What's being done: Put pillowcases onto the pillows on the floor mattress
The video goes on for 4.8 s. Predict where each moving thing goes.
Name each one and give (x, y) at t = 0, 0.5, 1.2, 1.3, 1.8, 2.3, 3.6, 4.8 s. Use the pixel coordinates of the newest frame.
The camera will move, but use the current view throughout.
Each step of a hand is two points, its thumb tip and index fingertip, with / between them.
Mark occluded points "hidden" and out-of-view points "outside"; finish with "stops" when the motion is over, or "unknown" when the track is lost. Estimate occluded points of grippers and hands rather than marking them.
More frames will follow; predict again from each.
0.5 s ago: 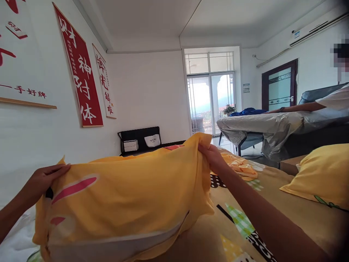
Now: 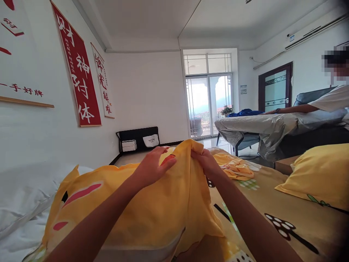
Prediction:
yellow carrot-print pillowcase: (131, 211) (143, 206) (142, 212) (141, 212) (140, 211) (141, 210) (139, 211) (169, 216)
white pillow insert: (128, 253) hidden hidden hidden hidden hidden hidden outside
left hand: (175, 160)/(172, 152) (199, 159)/(193, 159) (204, 155)/(199, 158) (202, 152)/(197, 158) (189, 151)/(187, 159) (185, 152)/(184, 160) (193, 154)/(187, 163) (198, 133)/(184, 140)
right hand: (188, 151)/(186, 153) (210, 147)/(203, 150) (202, 157)/(202, 162) (202, 157)/(203, 163) (207, 156)/(205, 159) (203, 154)/(198, 156) (205, 159)/(202, 161) (190, 171)/(185, 163)

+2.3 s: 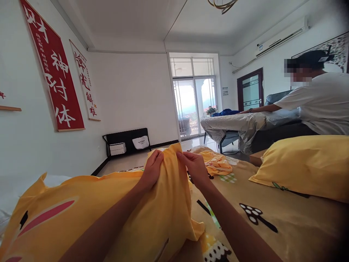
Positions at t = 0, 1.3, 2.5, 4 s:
yellow carrot-print pillowcase: (112, 217) (111, 218) (138, 219) (143, 213)
white pillow insert: hidden hidden outside (123, 210)
left hand: (161, 153)/(160, 162) (168, 154)/(163, 164) (170, 135)/(157, 142) (147, 131)/(140, 137)
right hand: (177, 154)/(174, 156) (180, 159)/(178, 161) (163, 172)/(160, 164) (183, 182)/(190, 193)

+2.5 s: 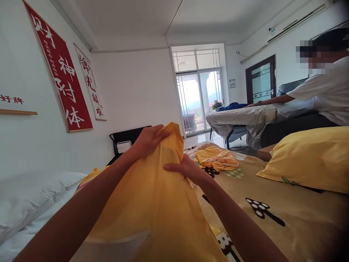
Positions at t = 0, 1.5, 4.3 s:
yellow carrot-print pillowcase: (142, 207) (148, 204) (148, 218)
white pillow insert: (117, 249) (130, 201) (124, 211)
left hand: (169, 131)/(158, 138) (149, 129)/(142, 135) (143, 223)/(134, 228)
right hand: (164, 166)/(162, 159) (185, 176)/(192, 186) unknown

